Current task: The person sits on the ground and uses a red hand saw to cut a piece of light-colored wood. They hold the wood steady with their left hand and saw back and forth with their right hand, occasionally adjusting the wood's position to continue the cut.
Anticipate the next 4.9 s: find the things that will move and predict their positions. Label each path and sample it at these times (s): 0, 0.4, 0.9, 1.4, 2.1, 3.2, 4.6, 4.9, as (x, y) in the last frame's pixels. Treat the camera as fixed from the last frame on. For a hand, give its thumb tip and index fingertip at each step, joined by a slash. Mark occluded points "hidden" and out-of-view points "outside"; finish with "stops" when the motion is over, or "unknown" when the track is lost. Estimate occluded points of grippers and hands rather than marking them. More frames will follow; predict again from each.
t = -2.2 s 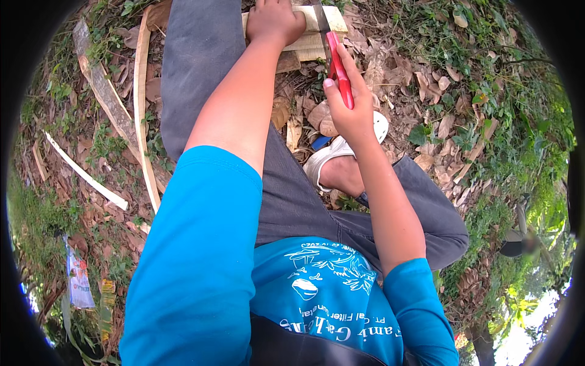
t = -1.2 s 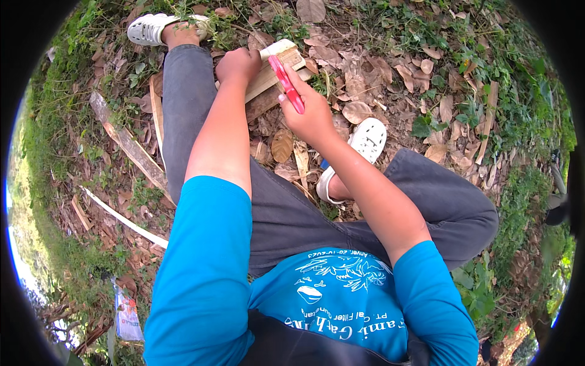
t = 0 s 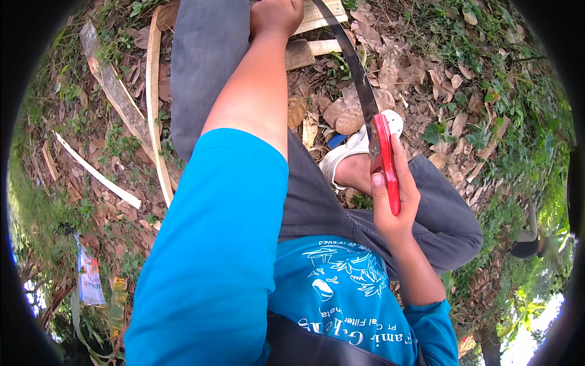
red-handled hand saw: (369, 105) (361, 87) (355, 93) (374, 68) (336, 45) (330, 32) outside (365, 100)
light-colored wood block: (308, 18) (301, 8) (301, 10) (297, 5) (306, 4) (308, 9) (308, 0) (306, 6)
left hand: outside/(283, 6) outside/(280, 5) outside/(278, 2) outside outside outside outside outside
right hand: (377, 173)/(393, 133) (370, 159)/(387, 112) (362, 163)/(380, 115) (380, 139)/(402, 96) (354, 109)/(365, 71) (354, 81)/(357, 41) (325, 25)/outside (379, 155)/(389, 117)

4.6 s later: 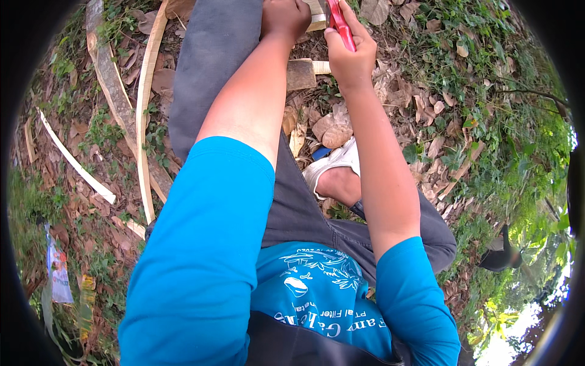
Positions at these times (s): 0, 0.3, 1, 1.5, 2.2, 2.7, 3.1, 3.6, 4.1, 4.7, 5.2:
red-handled hand saw: (335, 16) (357, 116) (360, 103) (340, 37) (361, 68) (351, 59) (356, 79) (352, 93) (336, 32) (374, 117) (338, 54)
left hand: (297, 0)/(291, 3) (293, 1)/(286, 4) outside/(285, 4) outside/(286, 4) outside/(286, 2) outside outside/(281, 2) outside/(281, 1) outside/(282, 0) outside outside/(285, 1)
right hand: (330, 42)/(341, 13) (364, 167)/(378, 134) (370, 164)/(381, 129) (348, 78)/(357, 44) (371, 129)/(383, 93) (363, 133)/(375, 92) (372, 138)/(383, 98) (363, 156)/(374, 120) (340, 70)/(353, 35) (386, 188)/(399, 149) (347, 115)/(361, 79)

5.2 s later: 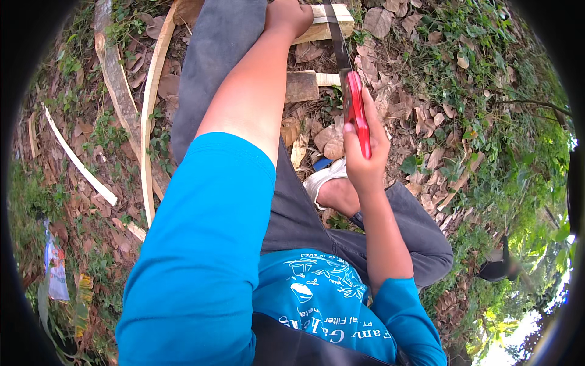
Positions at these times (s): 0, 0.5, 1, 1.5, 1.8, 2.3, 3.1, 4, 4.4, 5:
red-handled hand saw: (345, 70) (347, 28) (369, 140) (375, 136) (416, 166) (354, 47) (346, 48) (341, 31) (341, 37) (517, 221)
light-colored wood block: (316, 24) (320, 23) (316, 28) (316, 28) (320, 25) (321, 23) (321, 24) (319, 22) (317, 24) (316, 44)
left hand: (305, 5)/(295, 12) (306, 8)/(295, 14) (302, 5)/(293, 10) (303, 4)/(293, 9) (310, 8)/(297, 11) (306, 8)/(295, 13) (301, 5)/(292, 9) (303, 5)/(293, 10) (303, 12)/(295, 10) (301, 51)/(298, 26)
right hand: (351, 131)/(366, 95) (345, 64)/(356, 33) (373, 213)/(388, 177) (386, 208)/(405, 170) (418, 253)/(446, 213) (362, 96)/(376, 64) (346, 100)/(358, 66) (340, 71)/(354, 41) (343, 85)/(356, 63) (503, 273)/(522, 246)

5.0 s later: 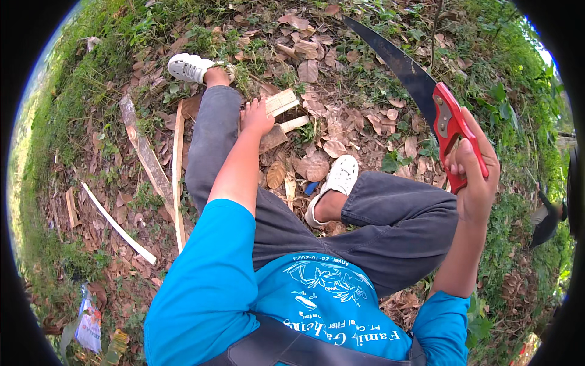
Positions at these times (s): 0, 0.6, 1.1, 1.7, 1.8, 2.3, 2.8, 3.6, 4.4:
red-handled hand saw: (425, 96) (410, 110) (366, 73) (350, 86) (341, 86) (325, 90) (353, 74) (382, 82) (397, 102)
light-colored wood block: (275, 105) (266, 114) (266, 114) (266, 114) (266, 114) (263, 109) (251, 97) (249, 109) (256, 138)
left hand: (271, 115)/(264, 99) (294, 181)/(289, 175) (263, 142)/(271, 138) (259, 142)/(248, 111) (260, 139)/(246, 106) (246, 130)/(241, 108) (241, 128)/(227, 107) (240, 139)/(218, 123) (241, 164)/(227, 144)
right hand: (462, 141)/(462, 111) (435, 83)/(426, 59) (395, 34)/(387, 18) (412, 51)/(385, 28) (400, 50)/(373, 28) (387, 50)/(356, 31) (378, 20)/(368, 5) (424, 34)/(398, 20) (458, 58)/(430, 32)

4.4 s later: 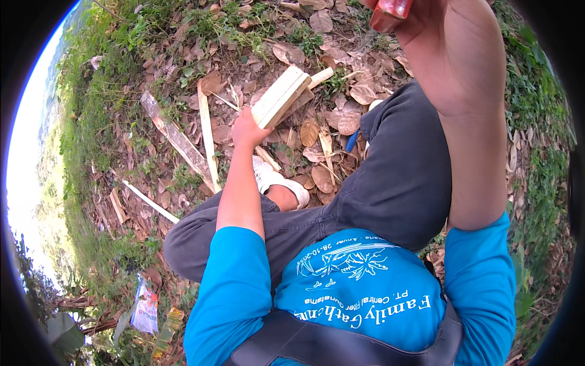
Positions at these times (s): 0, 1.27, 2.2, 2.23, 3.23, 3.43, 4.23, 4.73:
red-handled hand saw: (389, 13) (409, 35) (330, 26) (325, 26) (297, 151) (308, 133) (331, 106) (301, 99)
left hand: (269, 128)/(251, 112) (268, 130)/(251, 110) (278, 121)/(249, 104) (281, 123)/(251, 106) (275, 114)/(265, 96) (275, 120)/(264, 97) (256, 129)/(249, 102) (259, 121)/(249, 95)

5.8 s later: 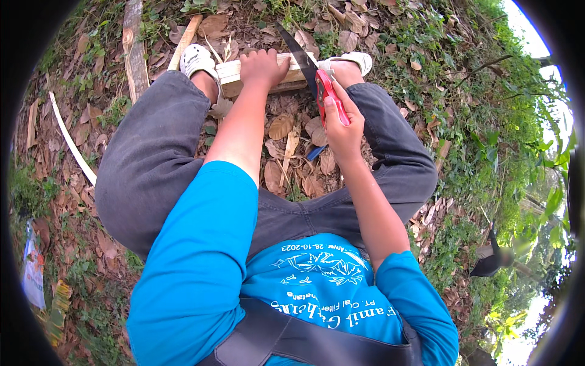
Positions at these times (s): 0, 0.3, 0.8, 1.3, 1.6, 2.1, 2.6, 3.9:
red-handled hand saw: (313, 75) (313, 78) (316, 84) (315, 72) (328, 105) (320, 77) (327, 111) (313, 61)
right hand: (326, 97)/(332, 81) (326, 101)/(333, 84) (329, 112)/(335, 95) (330, 87)/(335, 71) (348, 137)/(351, 119) (337, 84)/(338, 73) (345, 144)/(349, 122) (326, 69)/(329, 58)

